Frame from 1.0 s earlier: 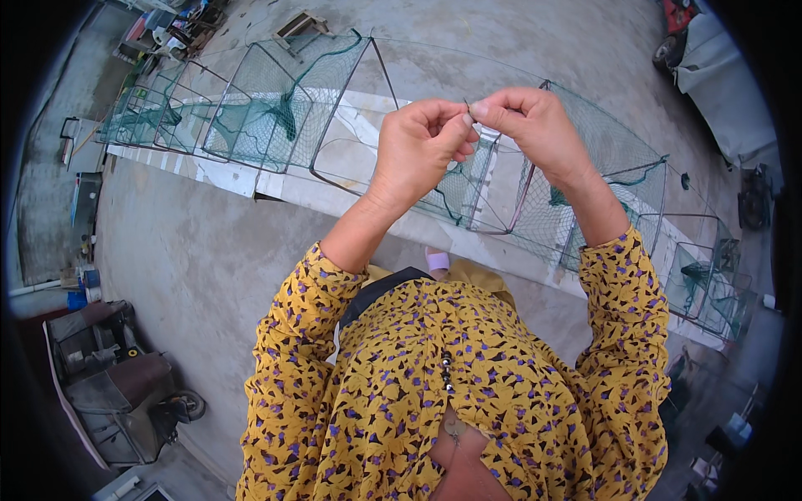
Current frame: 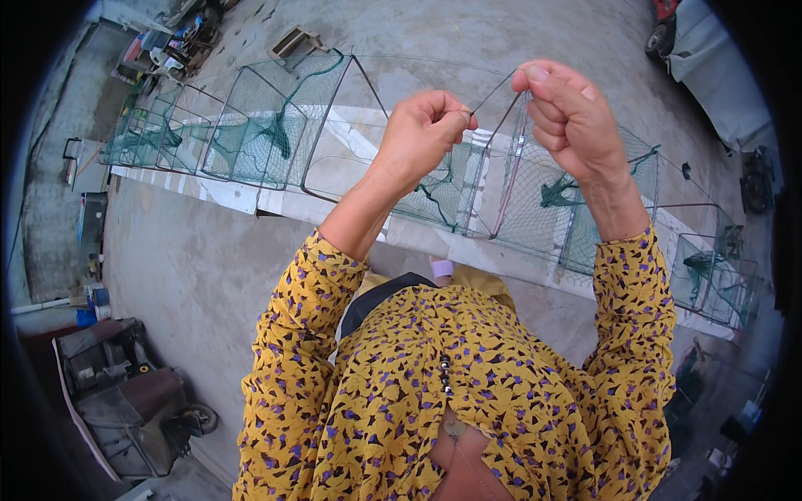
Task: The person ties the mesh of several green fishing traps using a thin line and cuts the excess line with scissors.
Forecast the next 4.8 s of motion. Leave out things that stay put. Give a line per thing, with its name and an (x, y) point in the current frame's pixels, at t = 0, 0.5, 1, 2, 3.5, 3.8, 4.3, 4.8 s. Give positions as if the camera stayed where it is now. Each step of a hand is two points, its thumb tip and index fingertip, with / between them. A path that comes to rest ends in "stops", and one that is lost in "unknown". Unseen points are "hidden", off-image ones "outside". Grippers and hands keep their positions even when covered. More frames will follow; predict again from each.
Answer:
thin dark green line: (494, 90) (491, 74) (509, 88) (568, 65) (585, 102) (586, 99) (603, 91) (608, 85)
left hand: (468, 116)/(470, 119) (486, 91)/(491, 99) (520, 107)/(517, 112) (554, 92)/(560, 83) (573, 98)/(579, 97) (576, 98)/(581, 97) (584, 106)/(587, 103) (588, 105)/(590, 104)
right hand: (535, 71)/(516, 83) (580, 37)/(564, 35) (517, 94)/(515, 95) (563, 53)/(560, 58) (570, 118)/(572, 117) (577, 121)/(579, 119) (620, 64)/(615, 68) (623, 55)/(623, 58)

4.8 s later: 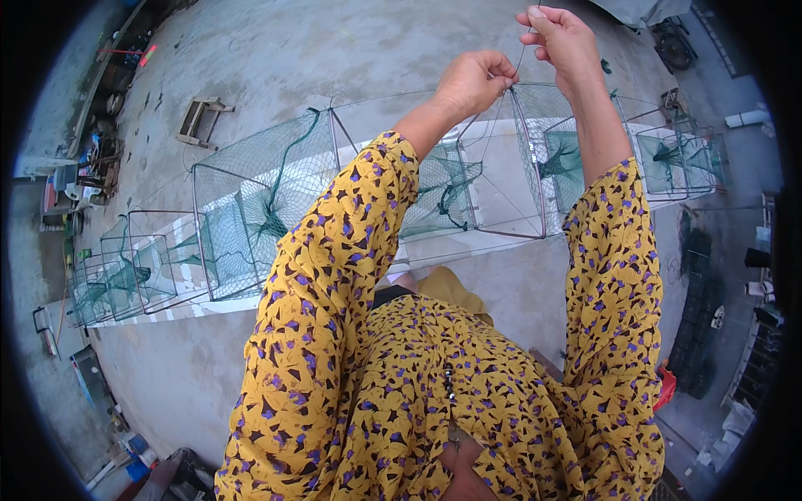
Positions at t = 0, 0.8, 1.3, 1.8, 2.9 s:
thin dark green line: (523, 53) (492, 77) (488, 73) (492, 68) hidden
left hand: (505, 79)/(507, 77) (487, 65)/(492, 65) (483, 60)/(488, 60) (483, 63)/(485, 61) (382, 248)/(380, 217)
right hand: (534, 16)/(534, 17) (484, 94)/(487, 99) (481, 101)/(492, 88) (506, 67)/(512, 61) (384, 196)/(377, 177)

